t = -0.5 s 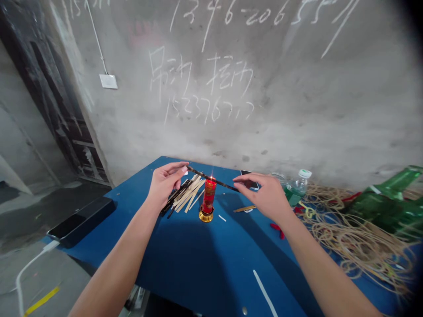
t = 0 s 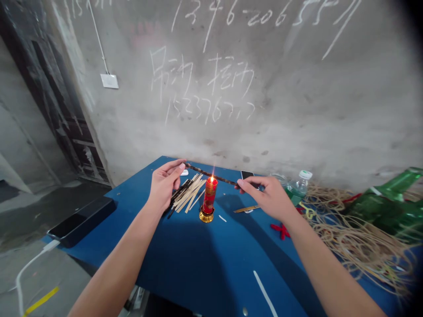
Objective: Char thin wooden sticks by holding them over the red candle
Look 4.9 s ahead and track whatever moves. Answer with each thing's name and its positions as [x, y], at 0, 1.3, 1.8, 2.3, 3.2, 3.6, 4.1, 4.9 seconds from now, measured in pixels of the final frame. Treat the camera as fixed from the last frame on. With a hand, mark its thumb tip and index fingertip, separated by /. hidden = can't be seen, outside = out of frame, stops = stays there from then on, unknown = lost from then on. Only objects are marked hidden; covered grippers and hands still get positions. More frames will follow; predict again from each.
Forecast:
charred dark wooden stick: [211, 176] [210, 176] [207, 175] [209, 172] [236, 174] [242, 176] stops
left hand: [185, 166]/[185, 161] [181, 165]/[179, 160] [175, 163]/[173, 158] [177, 163]/[176, 157] [197, 177]/[197, 171] [194, 174]/[194, 171] stops
right hand: [240, 182]/[240, 194] [235, 187]/[232, 184] [234, 187]/[232, 184] [242, 182]/[240, 179] [272, 173]/[278, 185] [280, 174]/[288, 186] stops

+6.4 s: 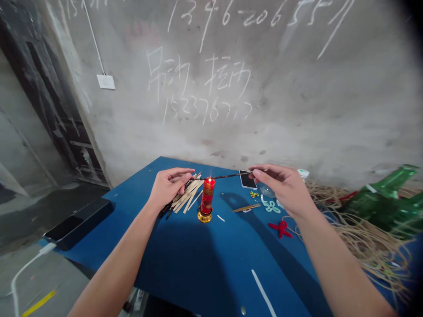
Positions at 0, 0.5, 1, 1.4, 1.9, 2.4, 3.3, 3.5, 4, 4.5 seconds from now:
charred dark wooden stick: [219, 177] [170, 161] [169, 191] [171, 187] hidden hidden hidden hidden hidden hidden
pale flat wooden stick: hidden hidden hidden hidden hidden hidden [211, 152] [221, 159] [224, 169] [234, 173]
left hand: [191, 176]/[194, 173] [154, 168]/[154, 168] [162, 197]/[158, 202] [173, 195]/[172, 195] [180, 203]/[180, 200] [177, 200]/[178, 202] [184, 153]/[183, 151] [194, 158]/[194, 156] [194, 170]/[193, 167] [198, 173]/[198, 170]
right hand: [255, 171]/[250, 170] [252, 168]/[247, 163] [247, 172]/[243, 169] [246, 175]/[243, 173] [246, 177]/[243, 174] [247, 177]/[243, 174] [260, 165]/[265, 146] [256, 167]/[257, 152] [255, 168]/[254, 168] [251, 175]/[249, 175]

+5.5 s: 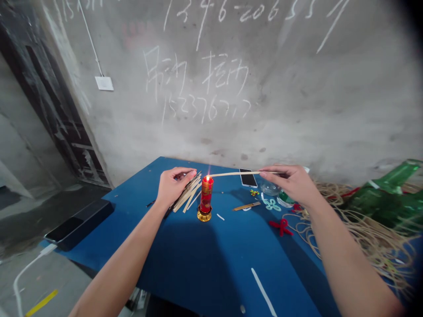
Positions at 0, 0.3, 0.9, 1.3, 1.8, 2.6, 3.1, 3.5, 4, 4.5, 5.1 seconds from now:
pale flat wooden stick: [241, 173] [240, 174] [240, 174] [239, 174] [238, 175] [235, 176] [233, 176] [229, 177] stops
left hand: [194, 174]/[195, 172] [194, 174]/[195, 172] [193, 173]/[194, 172] [193, 173]/[195, 172] [194, 173]/[195, 172] [193, 172]/[194, 172] [192, 171]/[194, 171] [190, 170]/[192, 170] [187, 167]/[190, 169] [186, 165]/[190, 169] [188, 169]/[191, 169]
right hand: [263, 174]/[260, 173] [262, 174]/[260, 173] [258, 175]/[257, 175] [257, 175]/[255, 175] [255, 175]/[254, 175] [250, 177]/[249, 176] [247, 178]/[245, 177] [241, 179]/[240, 178] [240, 179]/[240, 178] [242, 179]/[241, 178] [243, 179]/[243, 185]

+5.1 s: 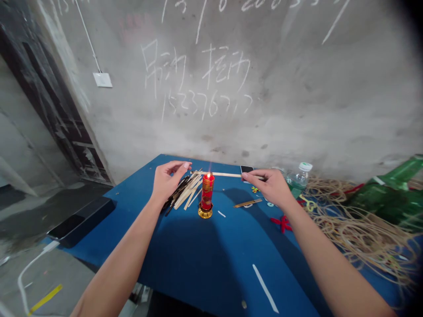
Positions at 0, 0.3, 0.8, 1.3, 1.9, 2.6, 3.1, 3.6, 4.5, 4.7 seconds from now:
pale flat wooden stick: [230, 175] [231, 175] [235, 172] [239, 174] [235, 174] [239, 174] [239, 174] [232, 176] stops
left hand: [187, 166]/[191, 166] [188, 166]/[192, 166] [183, 161]/[188, 170] [160, 156]/[173, 162] [146, 158]/[159, 160] [147, 158]/[159, 161] [147, 158]/[159, 161] [147, 158]/[160, 161] [152, 156]/[164, 161] [181, 167]/[183, 165]
right hand: [244, 176]/[244, 182] [245, 175]/[245, 181] [255, 173]/[254, 174] [256, 175]/[256, 175] [250, 176]/[250, 175] [253, 176]/[253, 175] [254, 176]/[254, 175] [246, 177]/[247, 177] [246, 177]/[247, 184] [245, 177]/[246, 184]

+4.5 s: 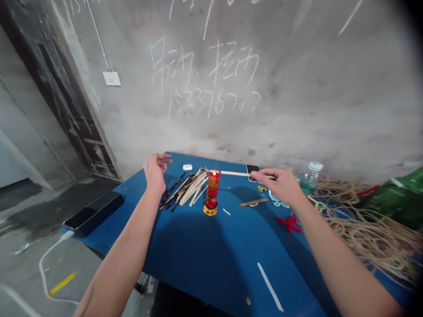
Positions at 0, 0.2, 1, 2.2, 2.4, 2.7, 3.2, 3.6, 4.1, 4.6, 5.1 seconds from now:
pale flat wooden stick: [238, 173] [236, 174] [232, 173] [223, 169] [223, 170] [223, 173] [220, 173] [219, 173] [218, 172] stops
left hand: [160, 153]/[171, 158] [188, 163]/[190, 162] [196, 169]/[195, 166] [190, 167]/[190, 165] [190, 167]/[190, 165] [189, 167]/[189, 165] [187, 165]/[188, 163] [187, 165]/[188, 163] [187, 164]/[188, 162] [185, 163]/[187, 160] [185, 161]/[186, 159]
right hand: [253, 175]/[254, 182] [252, 174]/[253, 182] [250, 174]/[250, 180] [263, 171]/[257, 167] [265, 175]/[258, 167] [264, 183]/[257, 172] [261, 186]/[255, 172] [261, 186]/[254, 174] [257, 185]/[251, 174] [254, 186]/[248, 174] [250, 187]/[244, 174]

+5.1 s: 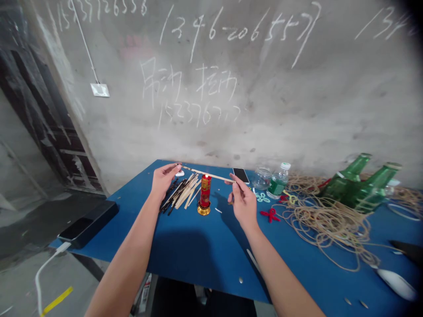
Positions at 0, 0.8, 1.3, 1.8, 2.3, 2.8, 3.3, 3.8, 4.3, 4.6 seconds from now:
pale flat wooden stick: [208, 174] [205, 175] [204, 174] [205, 174] [213, 176] [218, 177] stops
left hand: [181, 167]/[181, 165] [180, 166]/[180, 164] [179, 166]/[179, 163] [181, 166]/[180, 164] [186, 170]/[186, 168] [189, 172]/[190, 171] [191, 172]/[192, 171] [190, 173]/[190, 167] [192, 175]/[192, 170] [192, 175]/[193, 171]
right hand: [236, 184]/[231, 175] [232, 185]/[228, 175] [230, 185]/[225, 176] [233, 185]/[229, 176] [244, 183]/[240, 176] [250, 182]/[246, 176] [253, 182]/[248, 176] [248, 181]/[246, 175] stops

